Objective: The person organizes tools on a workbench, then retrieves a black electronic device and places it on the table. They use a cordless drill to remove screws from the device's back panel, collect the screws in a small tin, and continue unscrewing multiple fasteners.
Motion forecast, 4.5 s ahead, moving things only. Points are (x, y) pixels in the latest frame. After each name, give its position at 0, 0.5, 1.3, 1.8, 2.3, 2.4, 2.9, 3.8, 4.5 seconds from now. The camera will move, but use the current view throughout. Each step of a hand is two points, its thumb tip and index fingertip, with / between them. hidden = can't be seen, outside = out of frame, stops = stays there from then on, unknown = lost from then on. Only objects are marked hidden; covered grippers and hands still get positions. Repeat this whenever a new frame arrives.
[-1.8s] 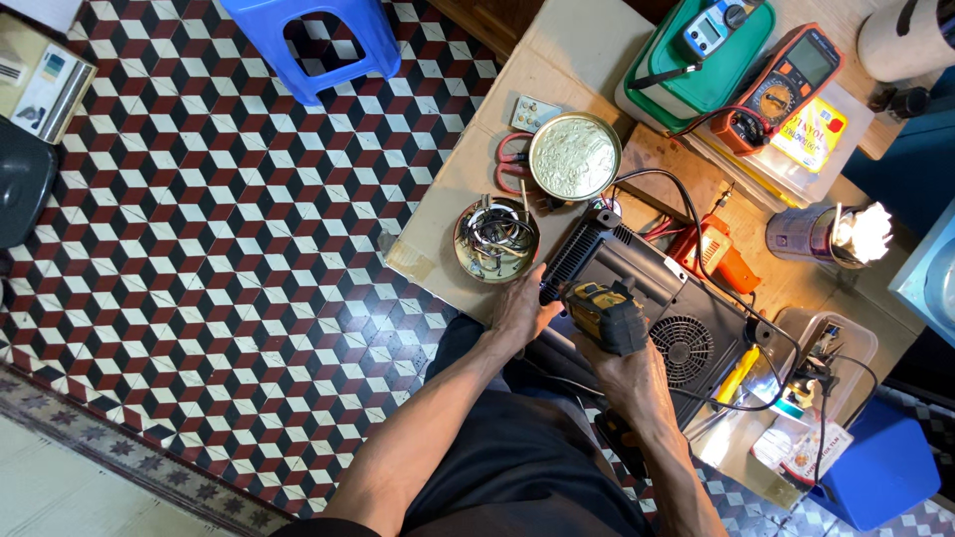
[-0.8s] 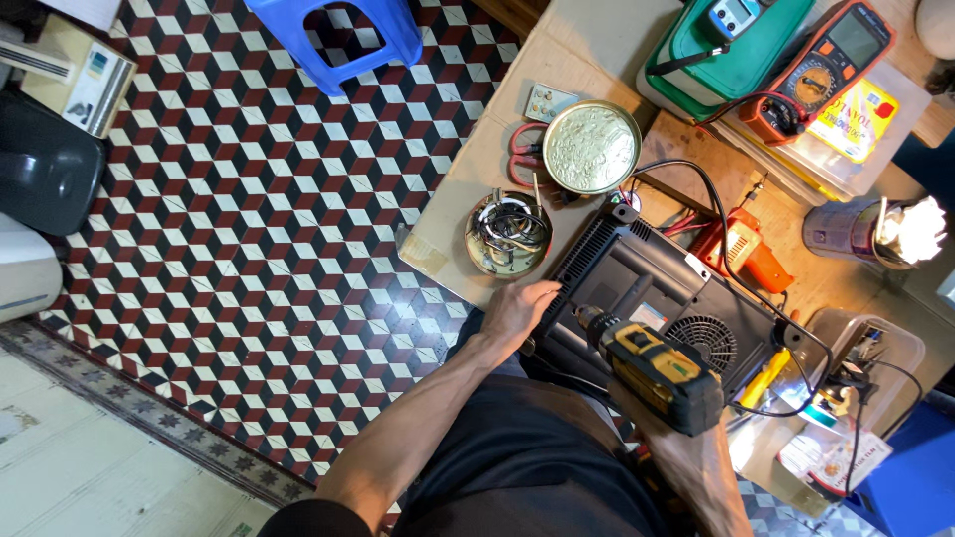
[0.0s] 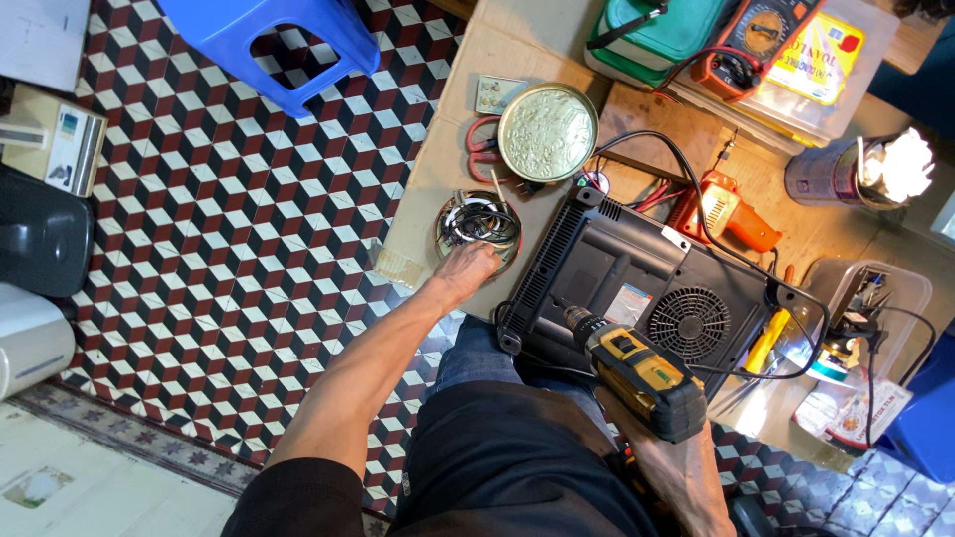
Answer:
left hand: (480, 268)/(488, 266) (495, 268)/(496, 263) (489, 264)/(498, 265) (495, 251)/(492, 249) (528, 130)/(527, 123) (519, 147)/(520, 138) (503, 255)/(499, 256) (520, 156)/(516, 158) (506, 139)/(498, 151)
right hand: (607, 406)/(615, 378) (609, 415)/(620, 400) (609, 407)/(619, 385) (603, 404)/(621, 390) (635, 397)/(635, 375) (618, 407)/(628, 385) (612, 415)/(622, 383) (605, 408)/(602, 378) (607, 416)/(611, 383)

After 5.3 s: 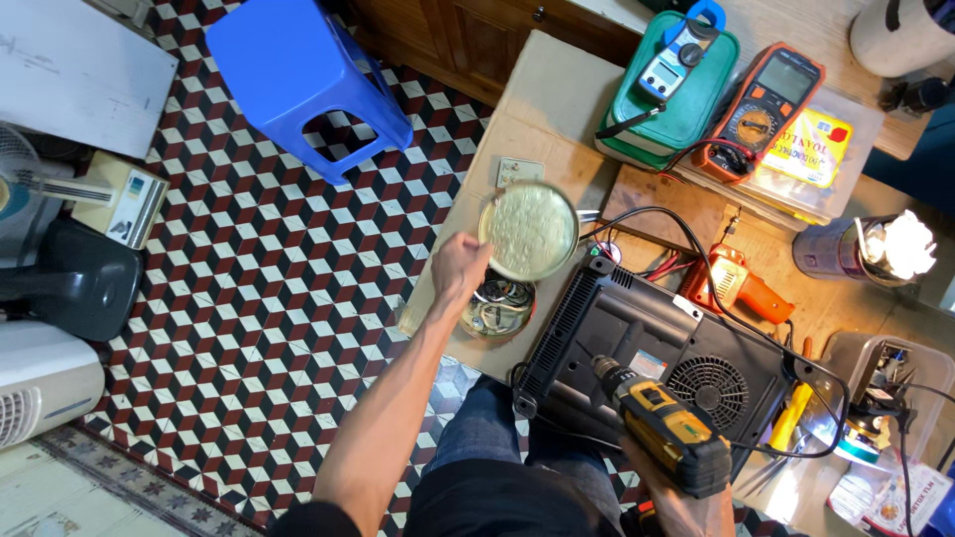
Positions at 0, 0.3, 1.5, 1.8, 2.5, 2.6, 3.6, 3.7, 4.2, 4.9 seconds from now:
yellow and black cordless drill: (667, 428) (668, 428) outside outside outside outside outside outside (694, 452) (778, 462)
round gold tin lid: (528, 231) (494, 305) (501, 313) (504, 306) stops
left hand: (488, 251)/(479, 253) (461, 311)/(450, 311) (476, 275)/(486, 263) (514, 302)/(516, 279) (610, 479)/(610, 471) (603, 483)/(603, 476) (554, 448)/(527, 429) (546, 424)/(507, 396) (531, 410)/(506, 368) (560, 374)/(544, 338)
right hand: (626, 446)/(643, 424) (634, 436)/(642, 428) (760, 524)/(762, 507) outside outside outside outside outside (665, 484)/(669, 454) (730, 468)/(739, 466)

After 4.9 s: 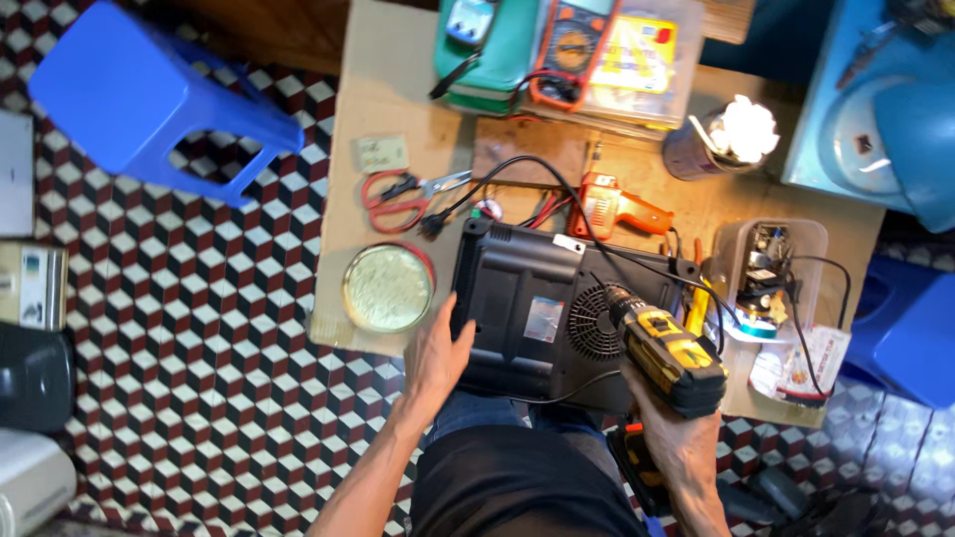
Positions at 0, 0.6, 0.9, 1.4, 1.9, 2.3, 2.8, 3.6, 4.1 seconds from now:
yellow and black cordless drill: (668, 355) (661, 320) (660, 309) (674, 321) outside outside outside outside (900, 245)
small black flashlight: (758, 313) (758, 313) (758, 313) (758, 313) (758, 313) (758, 313) (758, 313) (717, 401) (748, 375)
left hand: (470, 329)/(448, 298) (499, 233)/(473, 212) (498, 228)/(475, 206) (499, 223)/(475, 207) (565, 244)/(552, 216) (825, 371)/(824, 346) (775, 294)/(761, 259) (728, 418)/(716, 399) (804, 383)/(739, 362)
right hand: (626, 374)/(639, 368) (630, 339)/(633, 337) (628, 326)/(635, 316) (648, 340)/(666, 318) (943, 473)/(939, 457) outside outside outside/(940, 262) (900, 236)/(907, 213)

